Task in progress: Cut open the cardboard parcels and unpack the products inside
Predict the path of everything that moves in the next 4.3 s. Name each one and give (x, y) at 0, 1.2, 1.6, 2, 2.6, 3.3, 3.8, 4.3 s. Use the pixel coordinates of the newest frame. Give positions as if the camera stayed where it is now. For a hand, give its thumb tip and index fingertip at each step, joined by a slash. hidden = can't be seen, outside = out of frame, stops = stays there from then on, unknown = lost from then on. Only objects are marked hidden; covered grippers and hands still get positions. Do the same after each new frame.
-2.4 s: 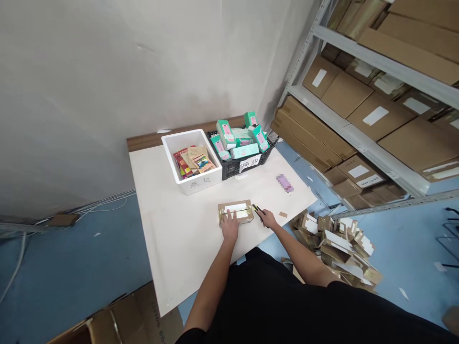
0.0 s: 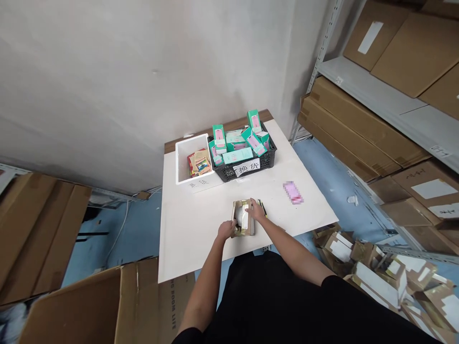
right hand: (246, 209)/(249, 198) (242, 220)/(248, 201) (256, 212)/(256, 199) (250, 213)/(245, 206) (251, 206)/(246, 195) (252, 206)/(249, 202) (246, 211)/(250, 210) (240, 215)/(245, 205)

